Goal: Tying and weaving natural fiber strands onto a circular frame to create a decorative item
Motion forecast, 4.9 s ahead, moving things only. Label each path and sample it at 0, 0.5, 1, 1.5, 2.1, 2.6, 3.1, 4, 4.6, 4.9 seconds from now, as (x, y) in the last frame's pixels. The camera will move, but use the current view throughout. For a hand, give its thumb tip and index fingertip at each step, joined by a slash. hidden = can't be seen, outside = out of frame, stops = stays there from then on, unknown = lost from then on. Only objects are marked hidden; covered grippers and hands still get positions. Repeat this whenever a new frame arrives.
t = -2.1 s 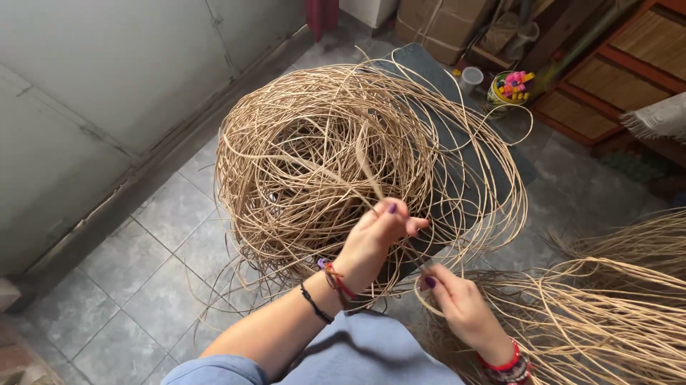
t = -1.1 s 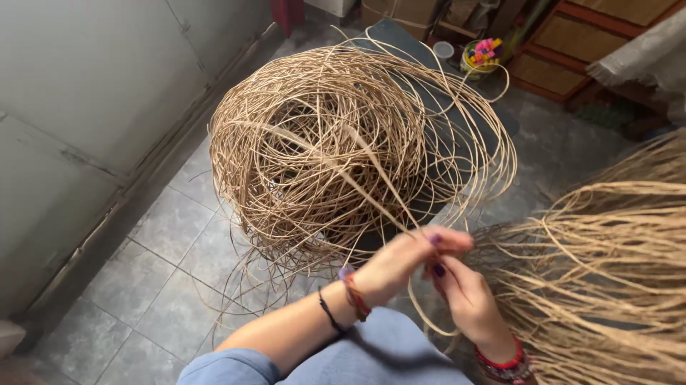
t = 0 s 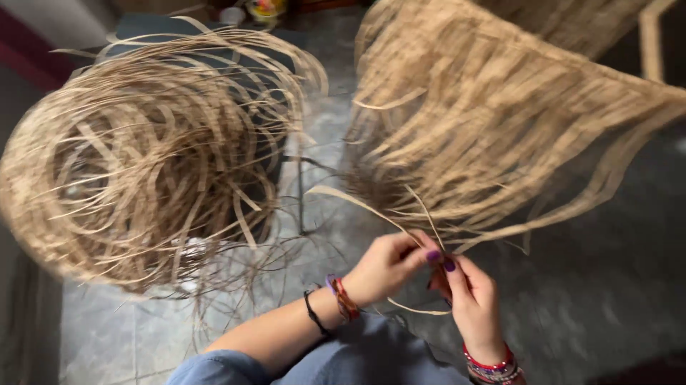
tan fiber strand: (416, 241) (528, 320) (555, 324) (581, 341) (590, 343) (609, 357) (618, 345) (605, 299) (676, 235) outside
left hand: (438, 250)/(437, 264) (513, 284)/(518, 300) (510, 269)/(520, 284) (576, 310)/(589, 316) (599, 314)/(604, 317) (550, 335)/(569, 331) (599, 363)/(585, 355) (602, 307)/(588, 296) (626, 241)/(622, 240) outside/(683, 235)
right hand: (448, 261)/(433, 273) (565, 349)/(545, 350) (614, 377)/(590, 377) (603, 371)/(578, 367) (603, 367)/(584, 375) outside/(643, 372) (635, 372)/(629, 377) (610, 302)/(610, 314) outside outside

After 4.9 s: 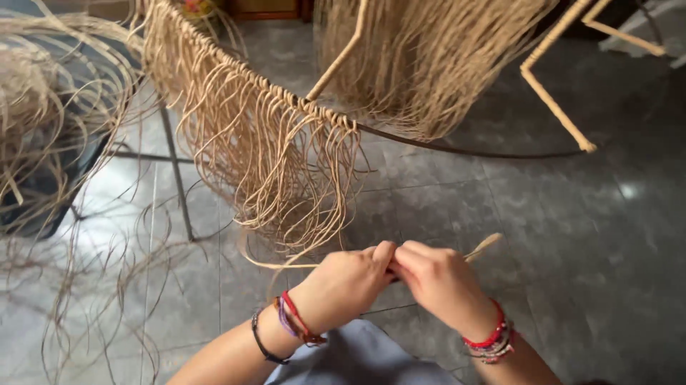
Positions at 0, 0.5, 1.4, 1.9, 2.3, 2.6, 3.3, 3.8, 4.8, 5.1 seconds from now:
tan fiber strand: (390, 264) (376, 212) (388, 105) (418, 167) (416, 165) (434, 180) (420, 211) (387, 207) (363, 213) (336, 191)
left hand: (398, 277)/(383, 267) (308, 207)/(305, 209) (388, 196)/(402, 176) (399, 187)/(387, 206) (428, 182)/(430, 180) (424, 150)/(422, 138) (332, 170)/(307, 193) (353, 135)/(365, 131) (232, 146)/(225, 119) (298, 155)/(313, 142)
right hand: (392, 264)/(408, 274) (447, 227)/(443, 232) (455, 128)/(446, 112) (428, 199)/(431, 170) (418, 220)/(413, 206) (439, 200)/(449, 182) (417, 197)/(406, 208) (406, 189)/(402, 198) (388, 187)/(385, 192) (356, 182)/(350, 183)

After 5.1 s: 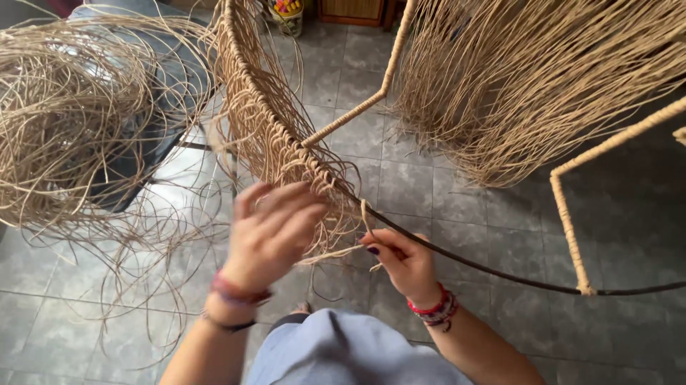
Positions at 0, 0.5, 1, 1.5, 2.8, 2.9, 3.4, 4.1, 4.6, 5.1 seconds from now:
tan fiber strand: (348, 251) (333, 258) (322, 208) (319, 205) (267, 185) (260, 185) (262, 187) (349, 225) (338, 226) hidden
circular metal frame with fiber fringe: (302, 152) (302, 152) (302, 152) (302, 152) (282, 162) (285, 158) (290, 151) (333, 144) (80, 75) (80, 75)
left hand: (313, 222)/(330, 212) (330, 237)/(361, 230) (336, 151)/(321, 194) (328, 101)/(317, 145) (238, 196)/(239, 237) (224, 204)/(232, 243) (233, 203)/(260, 228) (370, 246)/(397, 224) (286, 285)/(297, 257) (49, 252)/(45, 231)
right hand: (370, 247)/(364, 246) (357, 244)/(355, 244) (342, 239)/(348, 243) (337, 237)/(334, 232) (324, 218)/(328, 203) (331, 213)/(337, 220) (330, 210)/(339, 213) (381, 209)/(386, 204) (316, 297)/(312, 273) (76, 262)/(66, 243)

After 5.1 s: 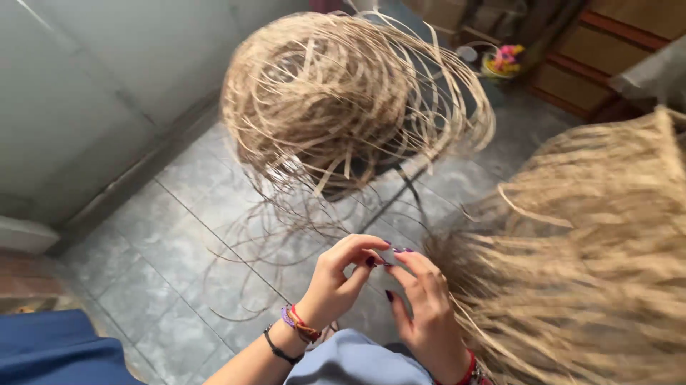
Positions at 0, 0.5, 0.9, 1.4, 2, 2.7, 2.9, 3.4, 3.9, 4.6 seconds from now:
tan fiber strand: hidden hidden hidden (343, 52) (332, 42) (354, 89) (375, 88) (354, 132) (339, 95) (358, 74)
left hand: (368, 263)/(386, 248) (315, 153)/(328, 130) (310, 101)/(320, 83) (317, 85)/(325, 74) (353, 38)/(382, 45) (373, 126)/(377, 134) (362, 94)/(370, 89) (277, 61)/(276, 54) (302, 41)/(309, 29) (353, 58)/(375, 67)
right hand: (395, 292)/(391, 267) (345, 143)/(340, 123) (349, 80)/(348, 61) (362, 72)/(358, 68) (376, 62)/(370, 58) (371, 64)/(355, 80) (383, 89)/(380, 113) (382, 127)/(397, 139) (381, 125)/(382, 120) (366, 110)/(363, 127)

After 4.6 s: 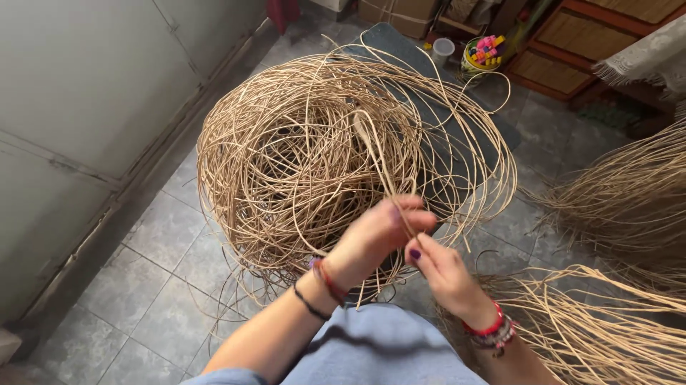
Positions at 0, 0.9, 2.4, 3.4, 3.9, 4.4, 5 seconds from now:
tan fiber strand: (399, 209) (433, 248) (545, 303) outside outside outside outside
left hand: (403, 216)/(422, 203) (479, 290)/(498, 306) (529, 245)/(533, 270) outside outside outside outside
right hand: (414, 250)/(410, 265) (476, 305)/(469, 275) outside outside outside outside outside

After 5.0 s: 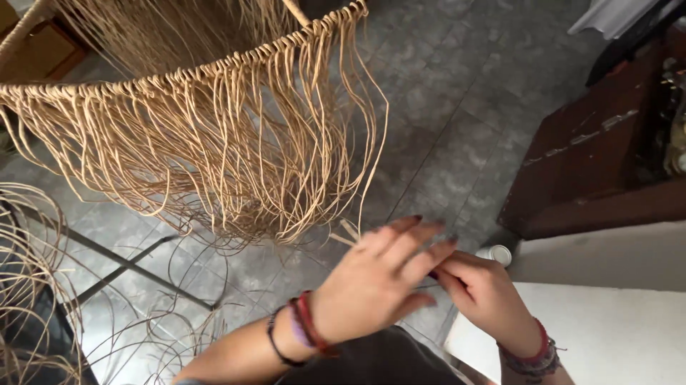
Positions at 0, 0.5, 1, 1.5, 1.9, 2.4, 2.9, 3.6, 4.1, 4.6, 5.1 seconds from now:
tan fiber strand: (431, 272) (413, 183) (412, 114) (413, 105) (406, 89) (399, 96) (412, 69) (366, 68) (329, 89) (301, 83) (270, 67)
circular metal frame with fiber fringe: (257, 64) (257, 64) (257, 64) (257, 64) (257, 64) (257, 64) (257, 64) (236, 80) (194, 86) (166, 85) (146, 75)
left hand: (433, 303)/(454, 242) (336, 209)/(348, 212) (356, 145)/(353, 151) (397, 140)/(396, 137) (379, 138)/(376, 142) (369, 128)/(366, 119) (378, 87)/(375, 85) (302, 83)/(303, 86) (251, 85)/(254, 95) (216, 80)/(228, 89) (166, 92)/(179, 83)
right hand: (440, 271)/(444, 284) (462, 190)/(457, 190) (459, 107)/(454, 110) (447, 78)/(443, 85) (445, 62)/(443, 68) (426, 74)/(425, 82) (435, 59)/(434, 72) (421, 44)/(400, 50) (374, 75)/(371, 84) (359, 62)/(353, 70) (325, 11)/(309, 24)

